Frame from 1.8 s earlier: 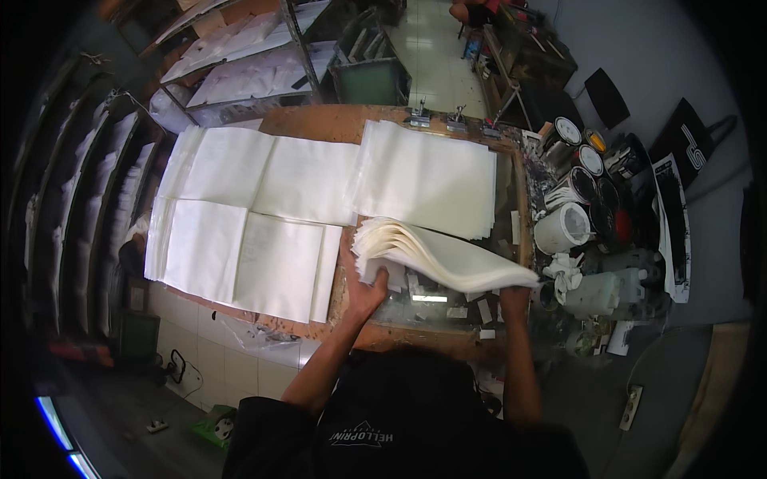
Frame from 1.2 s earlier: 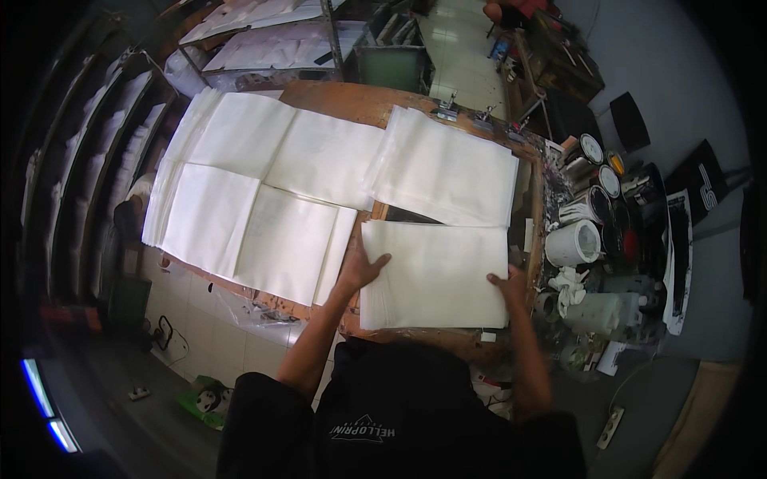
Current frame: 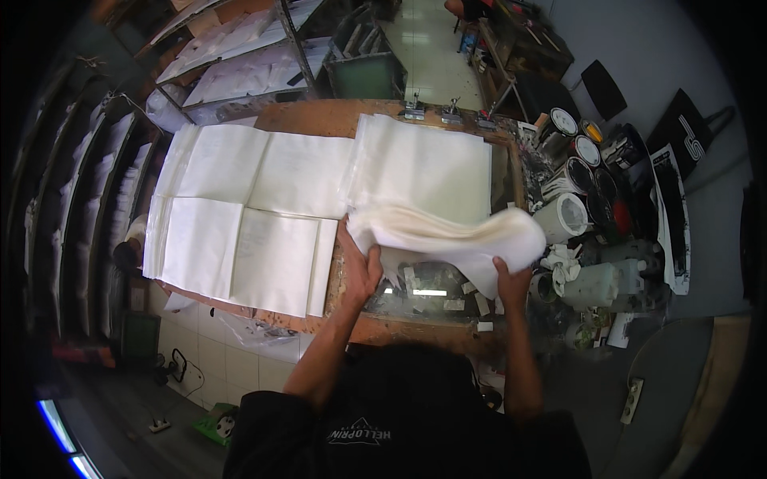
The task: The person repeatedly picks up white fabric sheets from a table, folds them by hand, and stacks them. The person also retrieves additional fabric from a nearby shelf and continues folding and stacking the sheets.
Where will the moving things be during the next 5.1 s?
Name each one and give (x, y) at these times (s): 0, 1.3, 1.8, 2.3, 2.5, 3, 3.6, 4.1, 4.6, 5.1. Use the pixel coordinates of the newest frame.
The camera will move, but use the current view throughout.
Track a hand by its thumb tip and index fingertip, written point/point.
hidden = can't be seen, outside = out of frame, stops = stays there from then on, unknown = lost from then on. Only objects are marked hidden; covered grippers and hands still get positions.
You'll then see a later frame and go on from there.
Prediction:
stack of white fabric sheets: (446, 239) (441, 235) (426, 269) (444, 229) (443, 234) (440, 251) (424, 259) (441, 237) (416, 266) (410, 268)
left hand: (371, 251)/(345, 218) (377, 261)/(340, 225) (378, 245)/(363, 233) (382, 266)/(336, 228) (384, 243)/(340, 211) (372, 242)/(341, 209) (371, 240)/(352, 216) (376, 249)/(348, 222) (370, 242)/(335, 212) (415, 264)/(409, 238)
right hand: (496, 258)/(509, 250) (490, 257)/(502, 247) (478, 262)/(486, 254) (515, 264)/(521, 252) (500, 249)/(507, 243) (500, 251)/(506, 243) (478, 252)/(484, 251) (493, 247)/(498, 244) (463, 277)/(465, 274) (462, 278)/(465, 276)

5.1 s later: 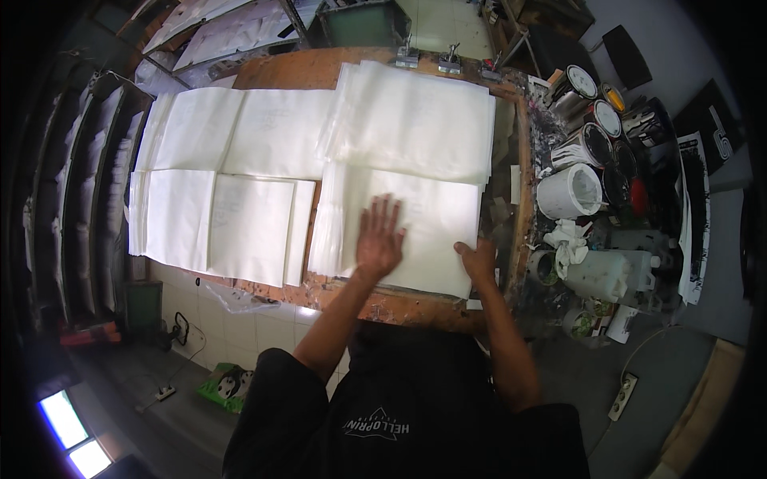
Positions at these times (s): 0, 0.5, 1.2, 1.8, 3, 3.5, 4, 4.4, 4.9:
stack of white fabric sheets: (398, 231) (394, 225) (407, 223) (411, 221) (267, 328) (216, 350) (151, 315) (129, 282) (123, 265)
left hand: (403, 227)/(398, 198) (452, 230)/(453, 203) (362, 217)/(318, 194) (366, 210)/(331, 189) (250, 350)/(234, 344) (217, 376)/(213, 382) (154, 340)/(155, 349) (127, 300)/(130, 306) (116, 281)/(116, 288)
right hand: (456, 245)/(460, 242) (454, 241)/(458, 239) (459, 240)/(466, 236) (460, 234)/(466, 230) (311, 314)/(315, 298) (221, 321)/(224, 316) (150, 289)/(153, 285) (129, 259)/(131, 255) (125, 232)/(124, 233)

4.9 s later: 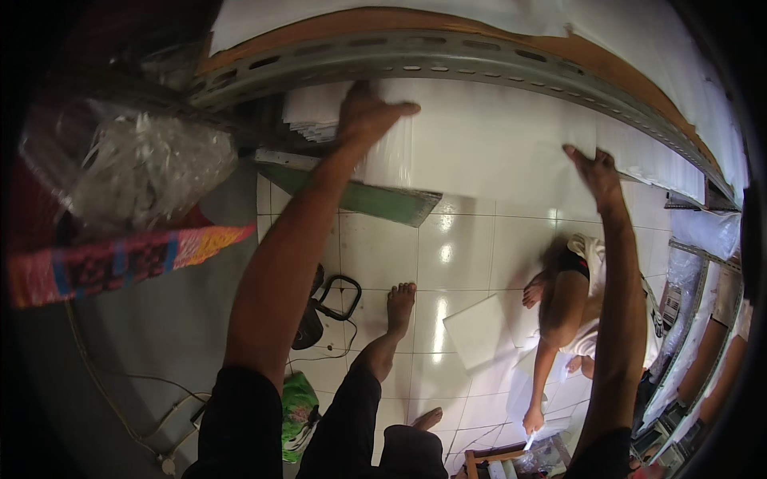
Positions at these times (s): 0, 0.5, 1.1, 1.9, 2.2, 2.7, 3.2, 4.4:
stack of white fabric sheets: (479, 141) (432, 110) (431, 129) (428, 119) (424, 112) hidden hidden hidden
left hand: (417, 107)/(371, 74) (346, 59)/(309, 36) unknown
right hand: (573, 160)/(567, 145) (553, 66)/(553, 50) (526, 73)/(529, 57) (451, 112)/(457, 106) (437, 315)/(453, 285) (443, 467)/(449, 461) outside outside

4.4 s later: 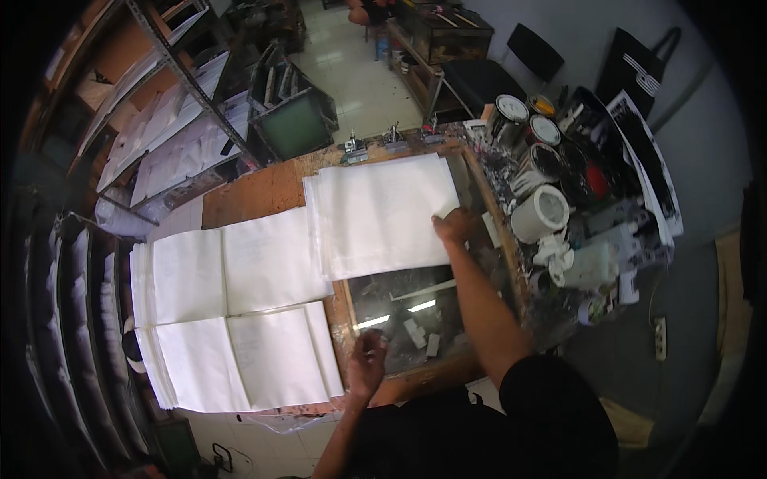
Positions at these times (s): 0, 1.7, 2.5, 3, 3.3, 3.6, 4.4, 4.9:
stack of white fabric sheets: (383, 217) (422, 300) (418, 271) (422, 281) (415, 290) (418, 293) stops
single white fabric sheet: hidden hidden hidden hidden hidden hidden (414, 290) (378, 293)
left hand: (383, 343)/(374, 331) (371, 312)/(351, 304) (368, 312)/(342, 294) (369, 315)/(348, 299) (358, 305)/(334, 292) (351, 301)/(331, 295) (339, 290)/(332, 288) (299, 287)/(291, 286)
right hand: (435, 219)/(463, 207) (470, 273)/(476, 260) (486, 265)/(497, 244) (478, 275)/(487, 254) (475, 274)/(478, 256) (472, 277)/(474, 269) stops

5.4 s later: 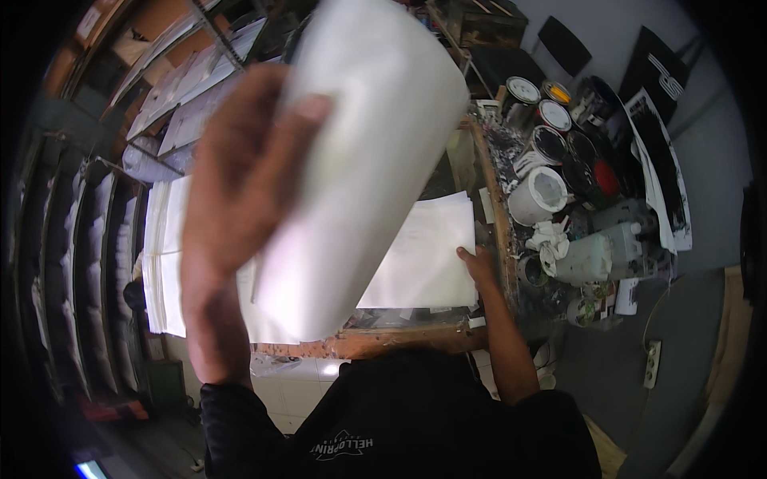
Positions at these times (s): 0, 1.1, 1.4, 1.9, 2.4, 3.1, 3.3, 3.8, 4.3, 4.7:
stack of white fabric sheets: (425, 254) (399, 250) (407, 232) (410, 254) (381, 172) (308, 95) (329, 97) (320, 90) (314, 102) (289, 122)
left hand: (329, 101)/(330, 100) (352, 252)/(337, 239) (353, 268)/(305, 244) (349, 263)/(328, 237) (305, 276)/(283, 264) (414, 211)/(336, 188) (441, 214)/(370, 178) (445, 243)/(373, 205) (391, 230)/(353, 199) (406, 237)/(383, 187)
right hand: (458, 250)/(461, 250) (454, 243)/(458, 237) (478, 248)/(483, 234) (470, 244)/(481, 226) (389, 92)/(364, 72) (281, 4)/outside outside outside outside (229, 5)/outside

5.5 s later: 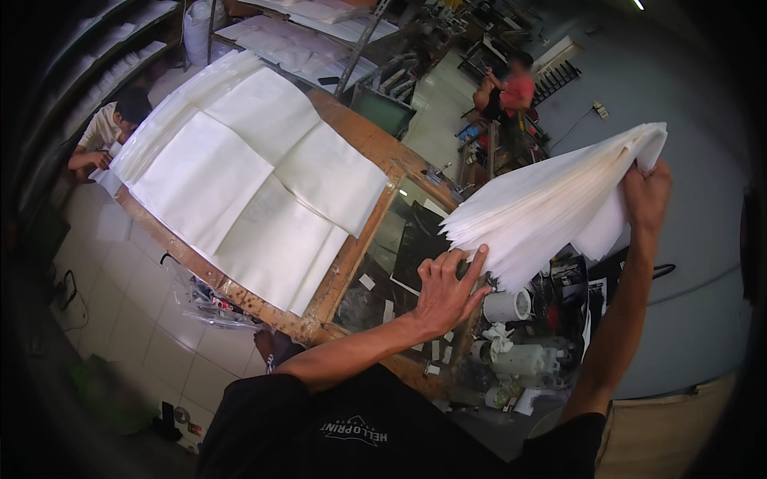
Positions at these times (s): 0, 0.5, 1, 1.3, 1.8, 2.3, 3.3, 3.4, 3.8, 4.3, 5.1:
stack of white fabric sheets: (551, 204) (546, 197) (544, 183) (552, 228) (549, 220) (499, 233) (428, 257) (414, 268) (409, 239) (411, 183) (420, 199)
left hand: (484, 290)/(485, 251) (480, 285)/(475, 235) (461, 225)/(418, 176) (448, 287)/(467, 274) (457, 242)/(432, 194) (374, 225)/(420, 238) (369, 262)/(362, 238) (362, 270)/(355, 245) (376, 208)/(375, 194) (418, 111)/(429, 104) (432, 121)/(452, 98)
right hand: (624, 152)/(628, 155) (623, 156)/(628, 162) (629, 168)/(630, 169) (636, 173)/(634, 171) (635, 179)/(637, 177) (573, 215)/(576, 204) (463, 303)/(465, 303) (441, 311)/(445, 308) (423, 306)/(433, 291) (440, 304)/(472, 289) (368, 287)/(400, 254)

